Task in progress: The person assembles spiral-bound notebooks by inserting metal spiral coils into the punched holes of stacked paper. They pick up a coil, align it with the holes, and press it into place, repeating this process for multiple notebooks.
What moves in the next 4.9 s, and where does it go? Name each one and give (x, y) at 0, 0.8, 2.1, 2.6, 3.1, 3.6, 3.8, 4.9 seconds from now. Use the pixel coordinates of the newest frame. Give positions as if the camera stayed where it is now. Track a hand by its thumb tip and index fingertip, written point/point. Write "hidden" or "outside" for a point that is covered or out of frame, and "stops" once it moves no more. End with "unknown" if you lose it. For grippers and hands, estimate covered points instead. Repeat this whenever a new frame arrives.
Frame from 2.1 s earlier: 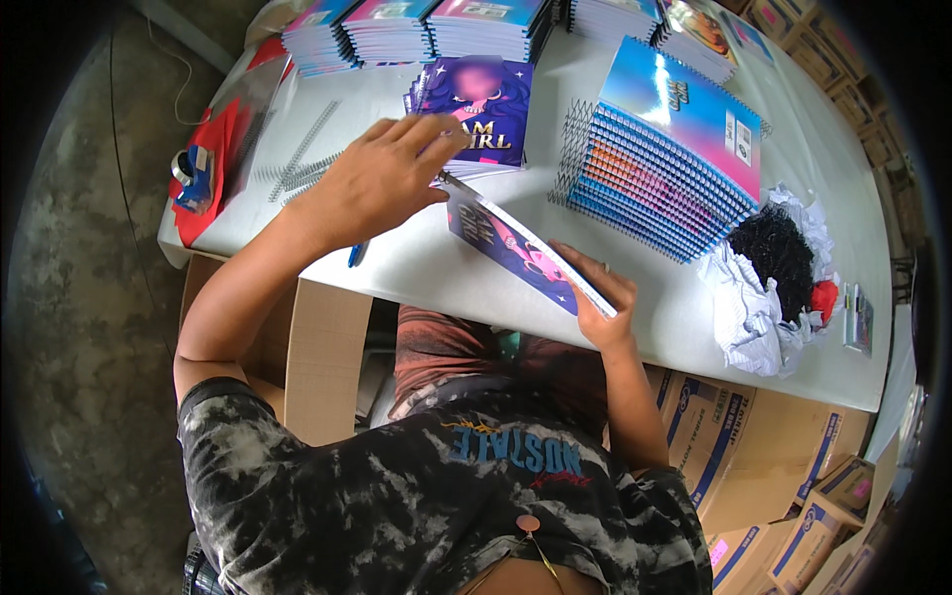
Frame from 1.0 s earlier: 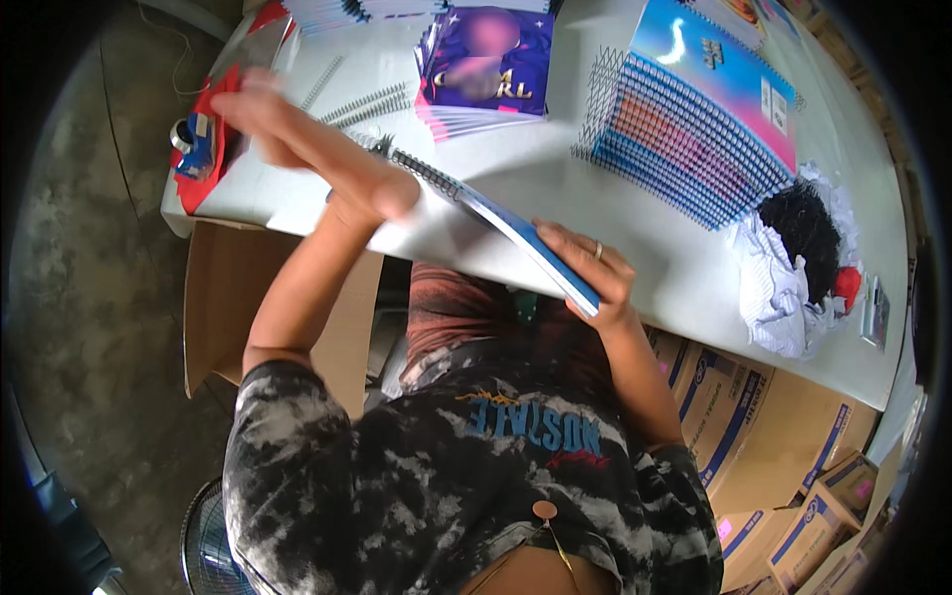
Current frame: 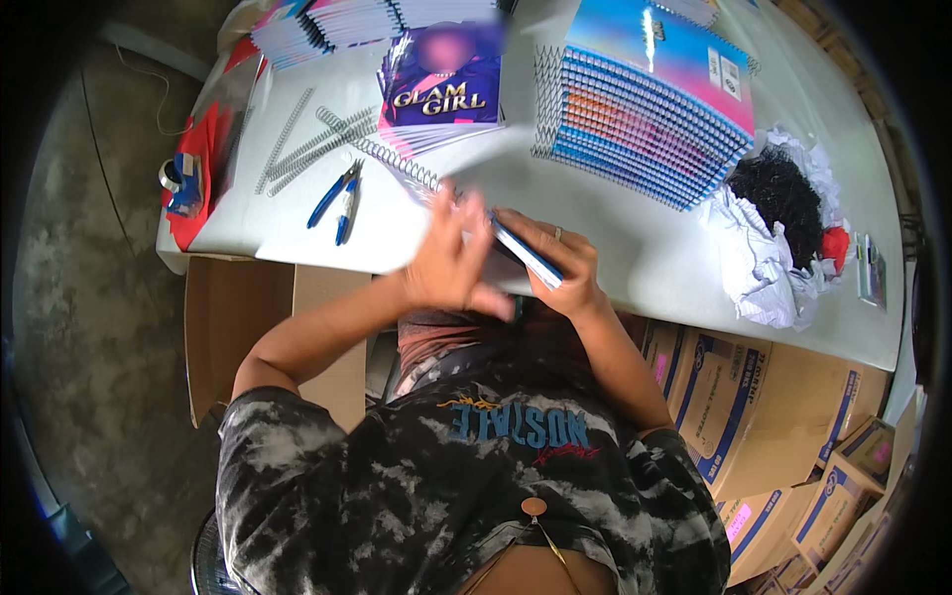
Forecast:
Glam Girl notebook: (488, 232) (500, 209) (481, 217) (478, 227) (489, 185) (510, 241) (510, 242) outside
metal spiral coil: (419, 178) (466, 151) (447, 188) (445, 208) (479, 159) (548, 195) (545, 196) (676, 33)
left hand: (502, 308)/(476, 204) (539, 158)/(495, 147) (502, 281)/(483, 175) (521, 300)/(507, 200) (537, 298)/(494, 185) (479, 165)/(489, 162) (478, 165)/(490, 160) outside
right hand: (511, 254)/(505, 218) (529, 213)/(524, 185) (508, 237)/(494, 202) (498, 250)/(491, 206) (480, 264)/(498, 176) (504, 174)/(508, 165) (504, 162)/(510, 160) (777, 73)/(789, 53)

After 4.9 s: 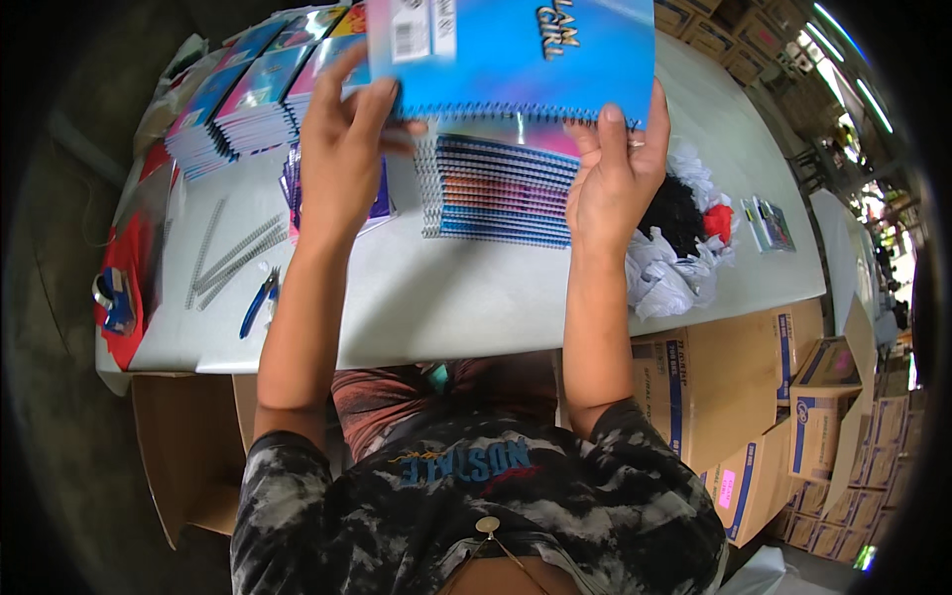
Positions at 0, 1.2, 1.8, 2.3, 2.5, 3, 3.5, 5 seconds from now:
Glam Girl notebook: (513, 42) (522, 111) stops
Glam Girl notebook: (372, 190) (346, 373) (404, 266) (401, 254) (399, 252) (397, 258) (395, 263) (382, 316)
metal spiral coil: (513, 115) (516, 148) stops
metal spiral coil: (241, 262) (241, 262) (241, 262) (247, 256) (255, 239) (283, 252) (276, 254) (274, 287)
left hand: (393, 86)/(372, 61) (266, 422)/(292, 386) (353, 280)/(349, 260) (251, 226)/(246, 224) (258, 215)/(261, 222) (295, 231)/(304, 257) (306, 257)/(310, 220) (364, 348)/(297, 268)
right hand: (608, 109)/(622, 83) (415, 264)/(372, 303) (443, 265)/(438, 242) (453, 252)/(443, 228) (454, 250)/(445, 228) (454, 259)/(443, 238) (452, 266)/(441, 244) (430, 318)/(414, 297)

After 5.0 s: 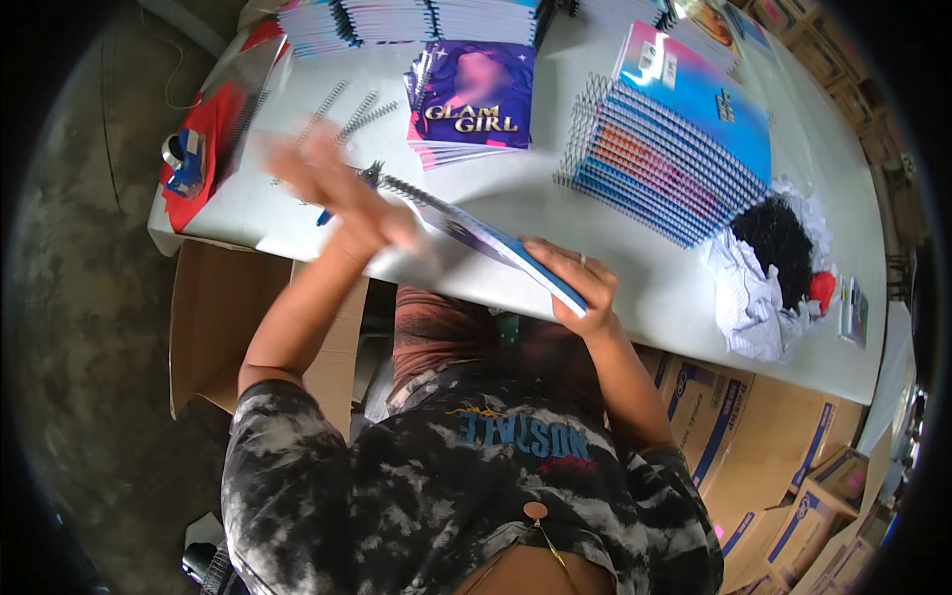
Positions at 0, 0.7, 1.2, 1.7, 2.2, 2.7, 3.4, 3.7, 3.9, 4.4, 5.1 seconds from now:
Glam Girl notebook: (498, 250) (513, 255) (493, 258) (480, 211) (482, 197) (475, 204) (431, 173) (458, 177) (465, 191) (493, 223) (504, 247)
metal spiral coil: (379, 181) (434, 188) (481, 222) (486, 189) (507, 184) (440, 139) (393, 90) (509, 109) (505, 129) (508, 151) (550, 176)
left hand: (458, 277)/(412, 168) (501, 316)/(477, 199) (511, 276)/(464, 142) (514, 342)/(522, 240) (542, 345)/(520, 240) (437, 156)/(434, 137) (389, 108)/(379, 105) (368, 147)/(363, 130) (366, 174)/(363, 165) (394, 218)/(407, 204) (384, 196)/(387, 179)
right hand: (543, 269)/(536, 241) (545, 271)/(541, 240) (535, 271)/(528, 238) (523, 263)/(524, 220) (510, 264)/(521, 203) (484, 136)/(480, 131) (429, 120)/(434, 90) (570, 131)/(563, 127) (576, 122)/(550, 117) (576, 113)/(561, 117) (605, 169)/(576, 174)

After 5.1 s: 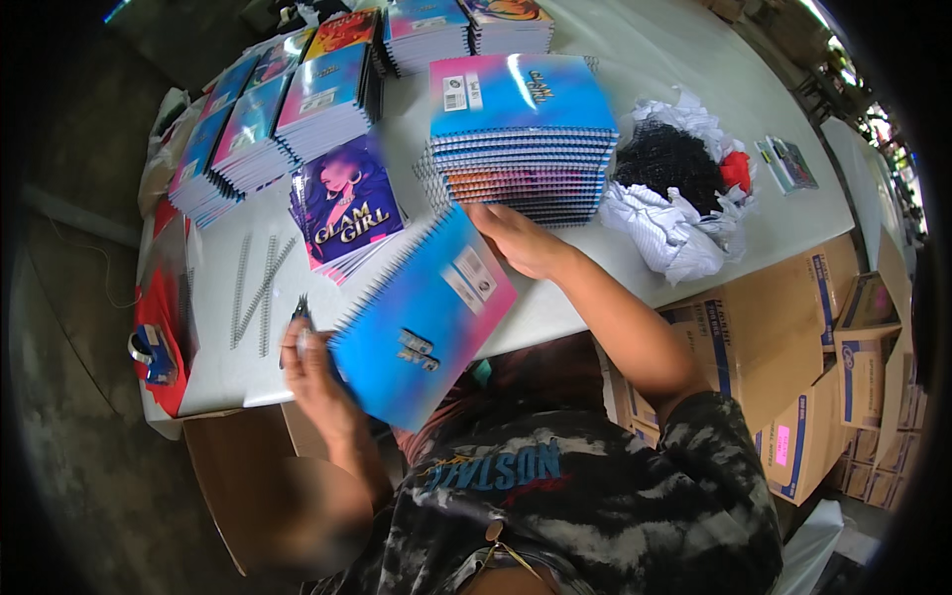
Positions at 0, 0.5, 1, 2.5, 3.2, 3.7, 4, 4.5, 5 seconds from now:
Glam Girl notebook: (424, 318) (520, 82) (511, 92) stops
Glam Girl notebook: (347, 201) (347, 201) (317, 177) (321, 281) (396, 286) (401, 291) (411, 278) (425, 263) (429, 261)
metal spiral coil: (391, 271) (520, 40) (514, 52) hidden hidden hidden hidden hidden hidden
metal spiral coil: (265, 289) (265, 289) (265, 289) (265, 289) hidden hidden hidden (261, 250) (324, 270)
left hand: (307, 331)/(304, 315) (447, 89)/(412, 67) (367, 148)/(312, 164) (303, 364)/(295, 355) (371, 303)/(344, 276) (266, 284)/(246, 274) (262, 288)/(254, 287) (260, 271)/(271, 260) (317, 261)/(332, 285)
right hand: (461, 214)/(445, 230) (577, 58)/(584, 64) (595, 109)/(595, 91) (431, 347)/(442, 279) (449, 300)/(444, 279) (441, 301)/(426, 282) (458, 286)/(441, 257) (473, 259)/(462, 236) (477, 256)/(464, 237)

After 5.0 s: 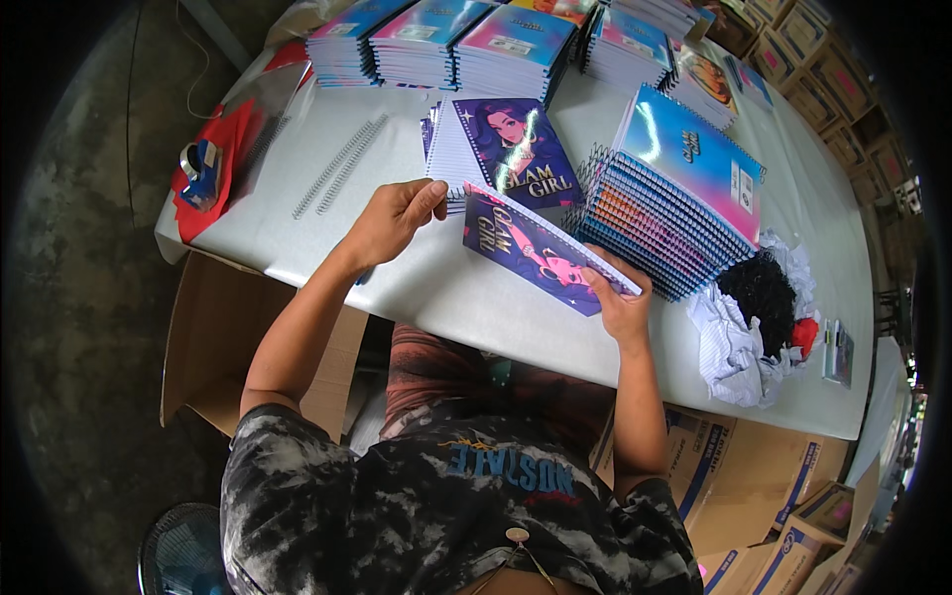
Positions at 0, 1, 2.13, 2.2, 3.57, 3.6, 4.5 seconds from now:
Glam Girl notebook: (541, 250) (531, 276) (500, 308) (506, 307) (506, 278) (508, 279) (471, 243)
metal spiral coil: (443, 196) (451, 202) (384, 224) (383, 216) (509, 248) (521, 253) (486, 227)
left hand: (443, 184)/(437, 214) (475, 242)/(469, 175) (478, 331)/(433, 230) (487, 341)/(468, 241) (533, 358)/(545, 220) (543, 342)/(549, 192) (539, 376)/(542, 283)
right hand: (586, 272)/(585, 249) (568, 296)/(564, 269) (531, 326)/(528, 300) (538, 318)/(535, 293) (523, 312)/(523, 281) (525, 306)/(527, 274) (508, 310)/(520, 260)

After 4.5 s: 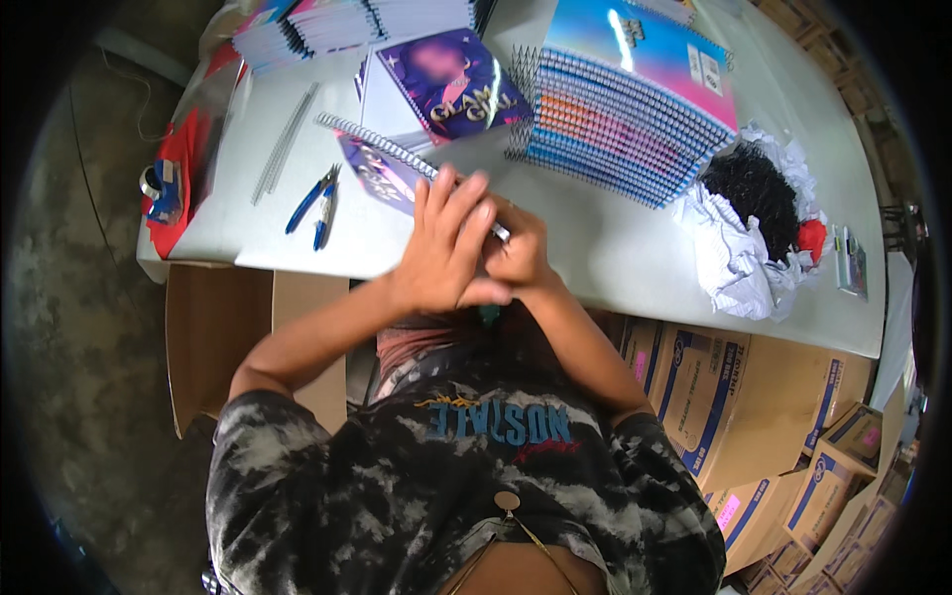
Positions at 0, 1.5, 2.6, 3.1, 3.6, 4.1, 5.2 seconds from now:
Glam Girl notebook: (405, 178) (644, 46) stops
Glam Girl notebook: (449, 86) (449, 86) (397, 93) (365, 155) (475, 189) (487, 216) (492, 172)
metal spiral coil: (409, 158) (637, 81) (624, 82) stops
metal spiral coil: (283, 143) (283, 143) (283, 143) (283, 143) (283, 143) (283, 143) (355, 134)
left hand: (504, 305)/(479, 201) (551, 28)/(533, 25) (303, 122)/(323, 132) (302, 197)/(283, 177) (419, 199)/(407, 164) (425, 209)/(412, 185) (350, 140)/(376, 127)
right hand: (454, 239)/(457, 184) (708, 108)/(726, 104) (500, 214)/(497, 188) (517, 189)/(578, 120) (528, 207)/(536, 189) (521, 241)/(525, 215) (554, 189)/(551, 161)

